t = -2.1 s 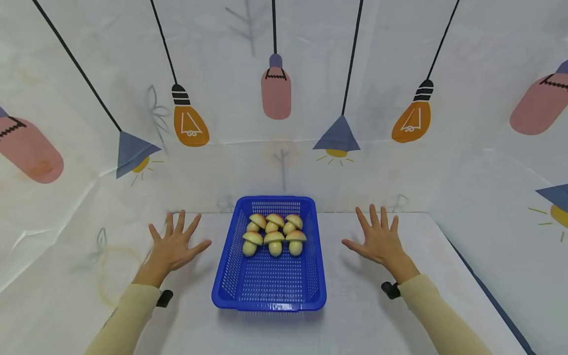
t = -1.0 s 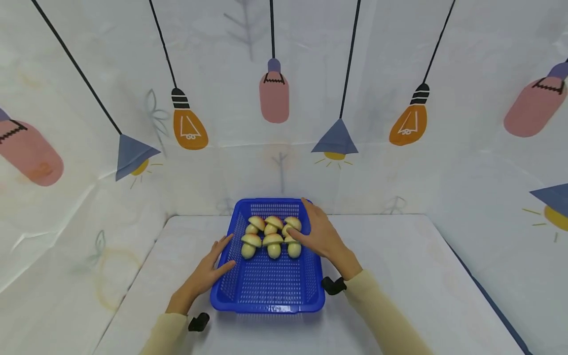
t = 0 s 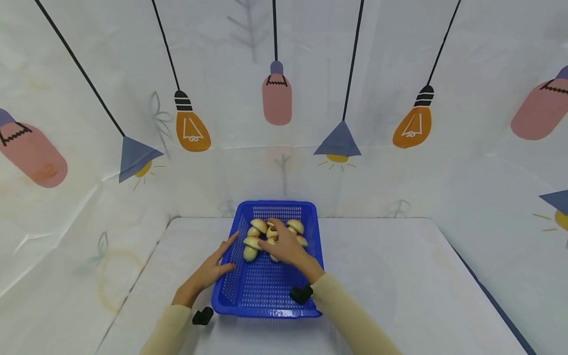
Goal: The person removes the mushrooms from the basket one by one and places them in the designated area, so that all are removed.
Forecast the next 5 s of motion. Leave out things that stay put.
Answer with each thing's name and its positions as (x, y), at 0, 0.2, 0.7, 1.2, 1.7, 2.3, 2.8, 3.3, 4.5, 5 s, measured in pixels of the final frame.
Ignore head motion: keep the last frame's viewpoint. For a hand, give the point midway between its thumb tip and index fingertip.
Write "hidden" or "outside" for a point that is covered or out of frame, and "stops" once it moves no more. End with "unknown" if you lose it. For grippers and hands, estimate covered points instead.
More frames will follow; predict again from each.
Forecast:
toy mushroom with reddish cap: (252, 248) (252, 248) (252, 248) (251, 250) (250, 257) (252, 258) (252, 261) (253, 260) (267, 244) (281, 243)
right hand: (263, 233) (256, 237) (249, 245) (247, 246) (250, 254) (249, 255) (248, 257) (247, 257) (265, 237) (279, 237)

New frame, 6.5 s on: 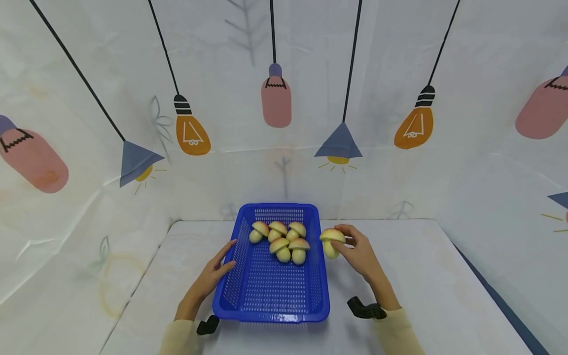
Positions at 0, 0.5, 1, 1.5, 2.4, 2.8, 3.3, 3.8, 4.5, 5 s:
toy mushroom with reddish cap: (332, 242) (340, 247) (344, 256) (343, 261) (341, 266) (341, 267) (335, 268) (331, 273) (342, 271) (345, 271)
right hand: (335, 237) (343, 242) (348, 252) (346, 257) (346, 263) (345, 263) (345, 265) (330, 270) (345, 269) (347, 269)

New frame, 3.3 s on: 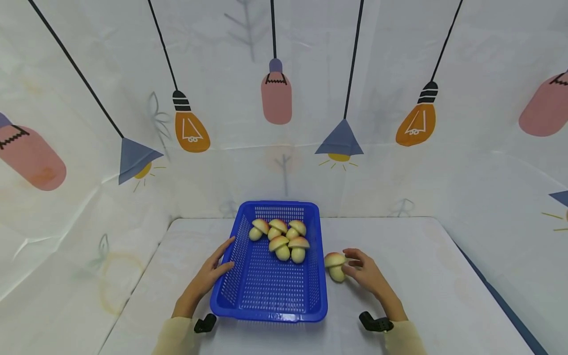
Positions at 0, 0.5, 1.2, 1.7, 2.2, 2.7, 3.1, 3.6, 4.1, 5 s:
toy mushroom with reddish cap: (280, 248) (280, 248) (280, 248) (280, 248) (280, 248) (280, 248) (280, 248) (280, 248) (280, 248) (268, 260)
right hand: (345, 263) (330, 268) (346, 267) (347, 267) (346, 266) (347, 264) (344, 239) (304, 226) (276, 235) (261, 258)

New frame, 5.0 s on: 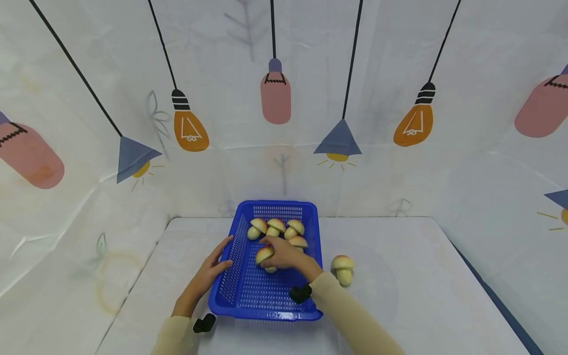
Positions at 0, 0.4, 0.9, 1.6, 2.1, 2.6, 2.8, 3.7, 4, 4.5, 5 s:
toy mushroom with reddish cap: (266, 259) (266, 262) (263, 268) (270, 256) (280, 249) (295, 253) (304, 252) (347, 256) (359, 259) (371, 266) (368, 272)
right hand: (260, 258) (260, 264) (258, 269) (266, 253) (279, 244) (296, 247) (305, 247) (353, 253) (366, 257) (378, 264) (376, 269)

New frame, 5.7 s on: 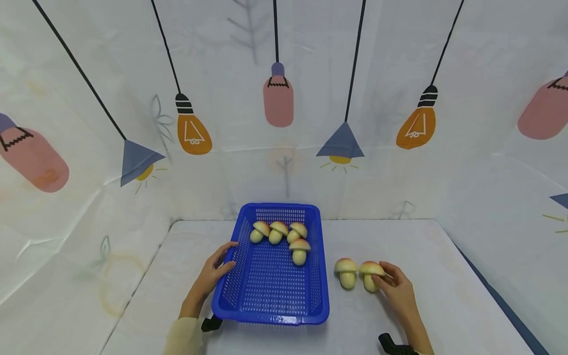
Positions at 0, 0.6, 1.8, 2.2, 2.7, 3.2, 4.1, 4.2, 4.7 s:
toy mushroom with reddish cap: (299, 251) (299, 251) (299, 251) (299, 251) (299, 251) (299, 251) (299, 251) (296, 252) (284, 259)
right hand: (380, 272) (381, 272) (376, 272) (377, 269) (374, 246) (339, 233) (288, 237) (288, 239) (279, 253)

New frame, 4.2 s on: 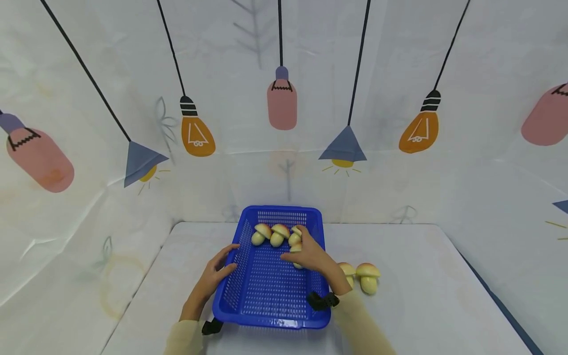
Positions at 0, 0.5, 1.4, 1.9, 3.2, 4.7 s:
toy mushroom with reddish cap: (297, 255) (286, 263) (278, 278) (278, 280) (296, 253) (378, 271)
right hand: (290, 242) (281, 256) (274, 279) (273, 281) (296, 249) (384, 267)

